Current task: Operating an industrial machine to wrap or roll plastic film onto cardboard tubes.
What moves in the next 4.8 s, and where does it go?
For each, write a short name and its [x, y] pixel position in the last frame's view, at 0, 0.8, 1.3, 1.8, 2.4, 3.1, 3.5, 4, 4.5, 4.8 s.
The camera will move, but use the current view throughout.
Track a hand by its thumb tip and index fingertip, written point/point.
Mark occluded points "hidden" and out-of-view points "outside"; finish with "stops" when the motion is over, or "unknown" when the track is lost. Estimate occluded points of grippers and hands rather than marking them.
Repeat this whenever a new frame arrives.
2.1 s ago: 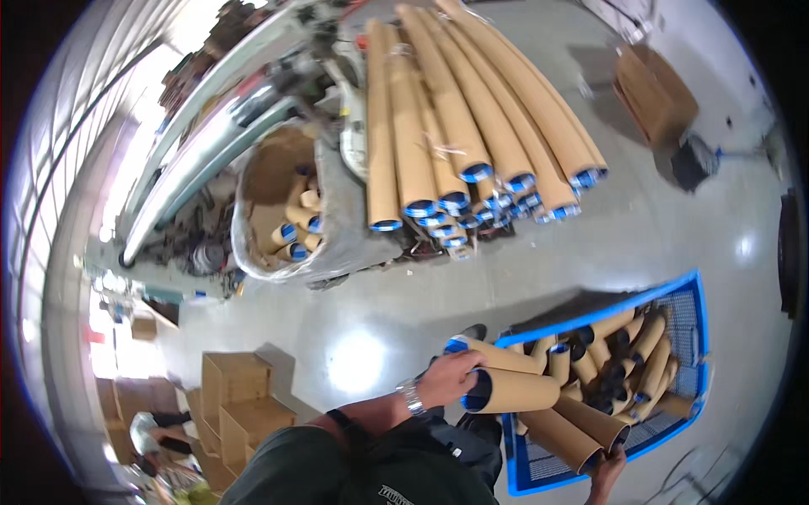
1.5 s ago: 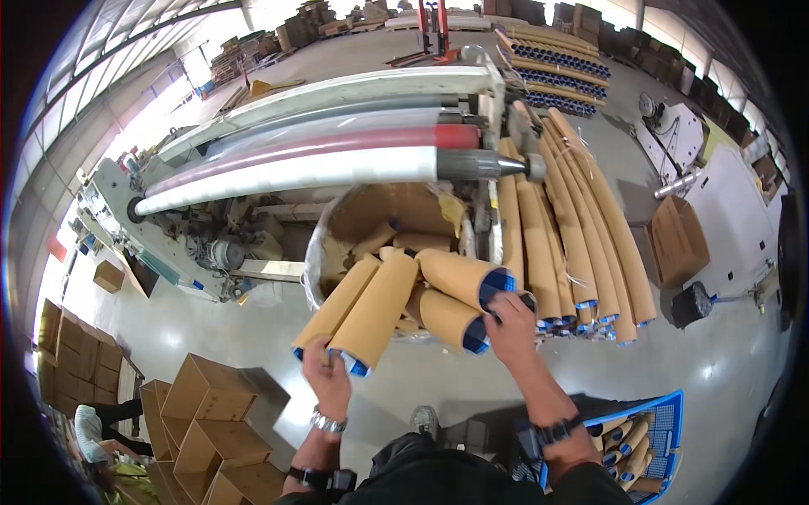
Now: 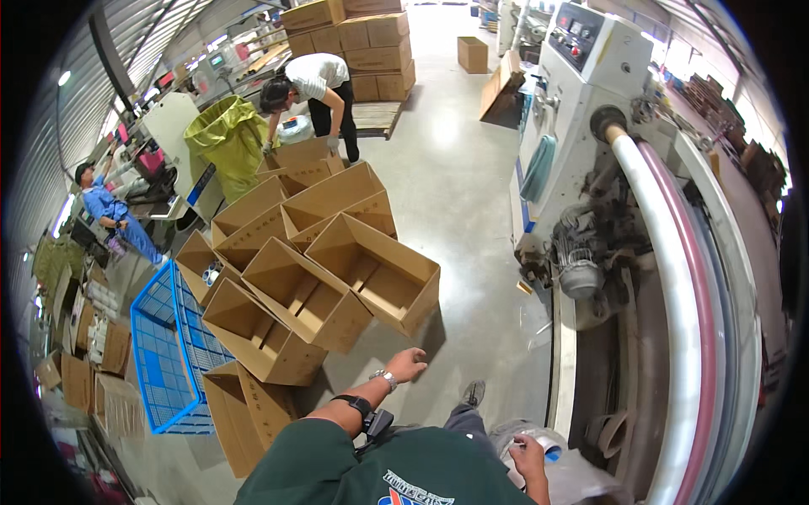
left hand: [423, 365]/[420, 355] [415, 295]/[410, 296] [447, 205]/[442, 206] [460, 172]/[457, 173] [451, 143]/[453, 144] [489, 105]/[491, 104] [537, 87]/[543, 82] [544, 89]/[544, 89] [544, 87]/[545, 88] [547, 94]/[547, 91]
right hand: [510, 449]/[516, 437] [543, 325]/[542, 326] [544, 304]/[544, 308] [519, 289]/[518, 291] [489, 224]/[487, 229] [480, 234]/[482, 238] [539, 116]/[546, 117] [541, 96]/[544, 98] stops

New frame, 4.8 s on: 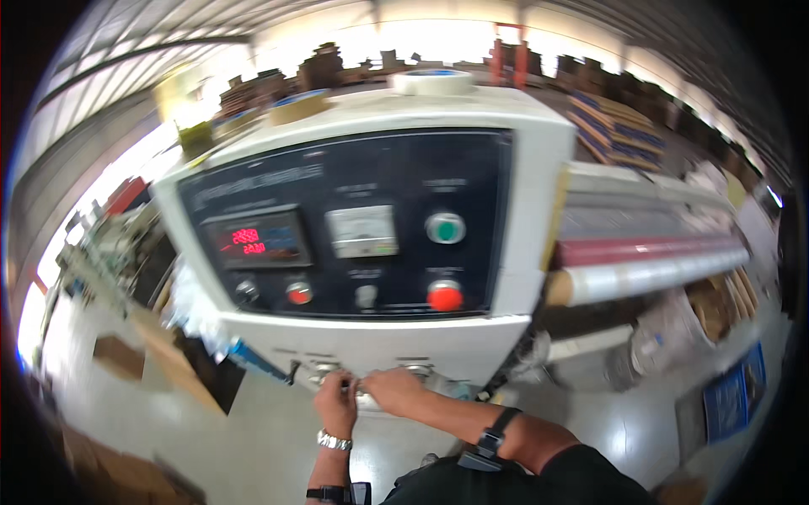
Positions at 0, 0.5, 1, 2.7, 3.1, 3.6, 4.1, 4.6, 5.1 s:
long roll of white plastic film: [660, 273] [660, 273] [660, 273] [660, 273] [660, 273] [660, 273] [686, 259] [679, 254] [663, 261]
left hand: [355, 382]/[349, 380] [352, 384]/[350, 381] [351, 385]/[350, 381] [341, 383]/[343, 381] [337, 385]/[337, 380] [305, 404]/[302, 400] [587, 314]/[602, 273] [605, 298]/[610, 261] [614, 291]/[612, 258]
right hand: [373, 389]/[372, 388] [367, 392]/[372, 389] [372, 395]/[370, 392] [360, 394]/[361, 392] [360, 394]/[361, 391] [475, 390]/[472, 382] [645, 355]/[644, 350] [683, 240]/[682, 236] [643, 181]/[638, 189]

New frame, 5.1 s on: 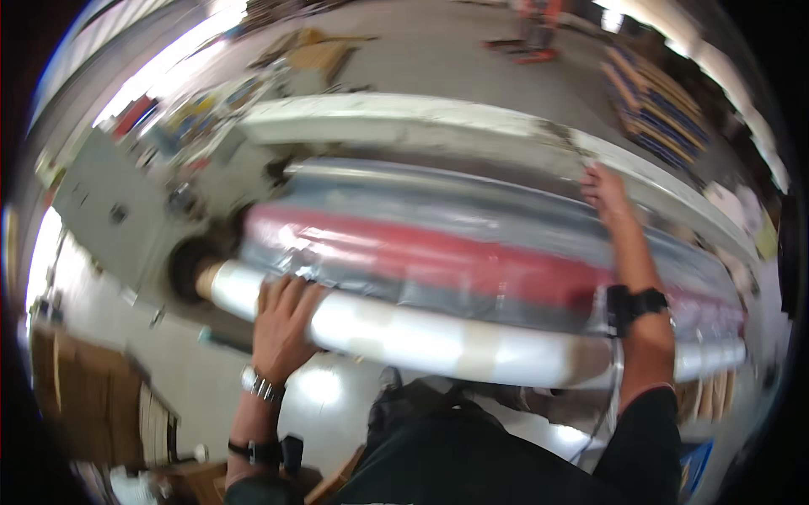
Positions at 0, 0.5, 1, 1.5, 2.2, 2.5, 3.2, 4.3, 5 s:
long roll of white plastic film: [468, 348] [430, 347] [410, 344] [410, 344] [574, 361] [618, 365] [596, 361] [624, 363] [703, 350]
small utility knife: [587, 159] [503, 235] [284, 264] [518, 312] [693, 331] [720, 332] [683, 229] hidden hidden
clear plastic film sheet: [480, 227] [480, 227] [451, 219] [470, 226] [539, 232] stops
left hand: [320, 337]/[316, 290] [317, 343]/[325, 292] [245, 250]/[237, 246] [248, 252]/[248, 242] [268, 281]/[261, 269] [360, 299]/[349, 288] [407, 324]/[395, 303] [247, 356]/[237, 350] [555, 337]/[526, 312]
right hand: [589, 159]/[580, 170] [518, 230]/[512, 228] [305, 262]/[305, 261] [256, 262]/[256, 260] [665, 334]/[664, 334] [727, 336]/[726, 335] [697, 237]/[692, 230] [630, 383]/[651, 344] [699, 360]/[715, 338]

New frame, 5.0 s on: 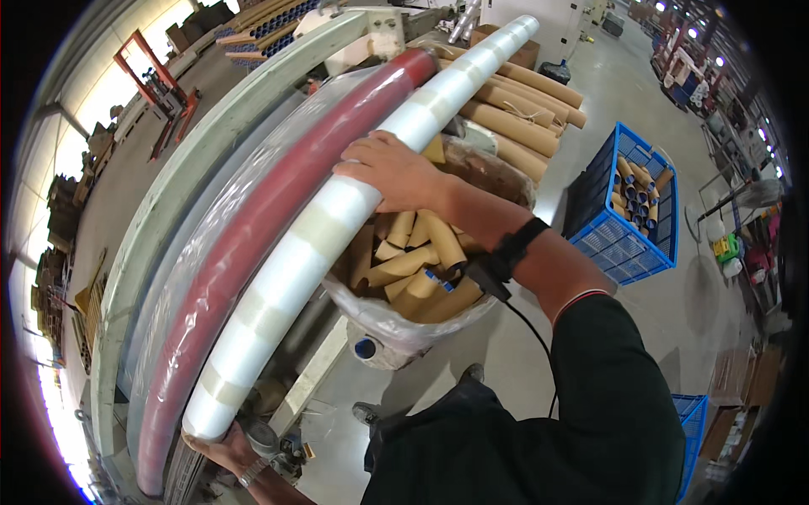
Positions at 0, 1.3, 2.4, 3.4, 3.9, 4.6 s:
long roll of white plastic film: [348, 205] [487, 57] [701, 123] [740, 367] [722, 375] [707, 453]
left hand: [191, 432]/[186, 425] [378, 172]/[357, 167] [649, 33]/[644, 29] [703, 260]/[703, 248] [705, 248]/[710, 245] [717, 399]/[720, 396]
right hand: [373, 207]/[337, 175] [525, 42]/[507, 37] [692, 144]/[714, 133] [745, 357]/[742, 357] [714, 395]/[710, 392] [702, 444]/[693, 450]

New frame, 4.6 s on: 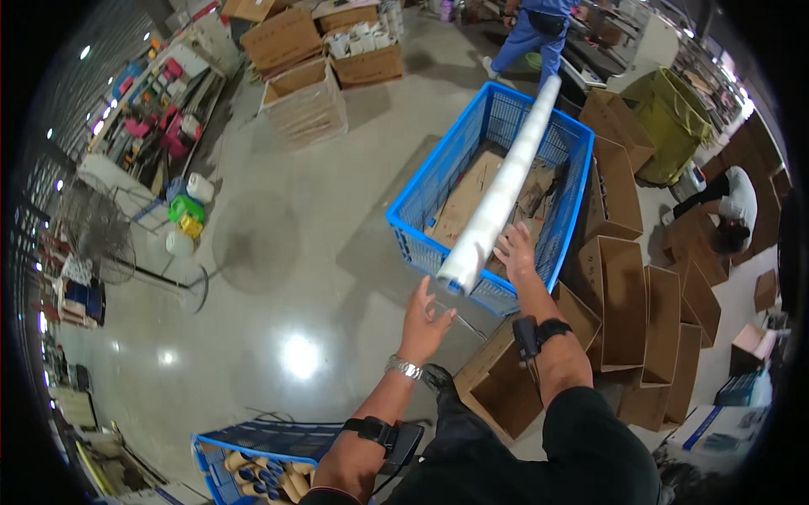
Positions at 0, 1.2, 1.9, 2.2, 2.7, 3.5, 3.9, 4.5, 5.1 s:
left hand: [451, 319]/[428, 287] outside outside outside unknown
right hand: [507, 232]/[510, 230] outside outside outside unknown

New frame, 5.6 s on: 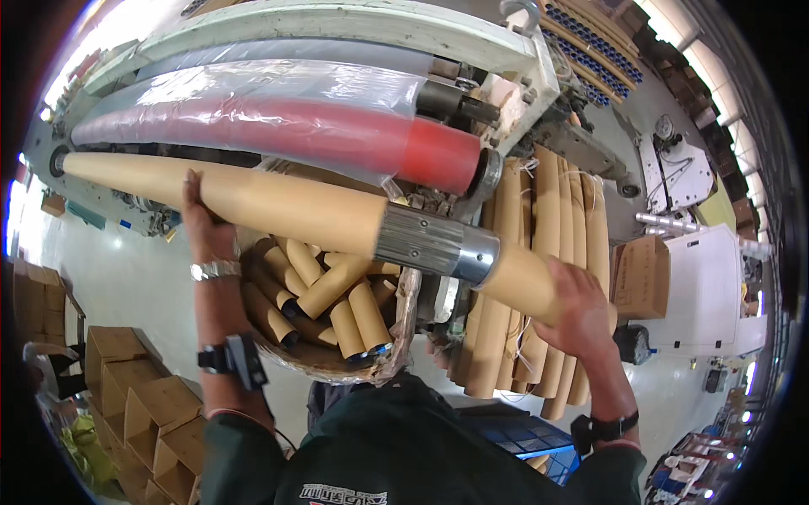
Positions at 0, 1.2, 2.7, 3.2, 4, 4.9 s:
long cardboard tube: [247, 197] [87, 162] [50, 169] stops
short cardboard tube with blue lining: [544, 288] [90, 182] stops
clear plastic film sheet: [259, 88] [259, 88] [152, 97] [167, 78] [164, 85] [138, 110]
left hand: [187, 177]/[200, 169] [96, 248]/[96, 244] [42, 189]/[43, 187] [35, 189]/[34, 186] unknown
right hand: [545, 318]/[557, 261] [147, 183]/[142, 138] [92, 138]/[100, 118] [100, 133]/[108, 114] [96, 131]/[105, 115] [83, 145]/[88, 129]

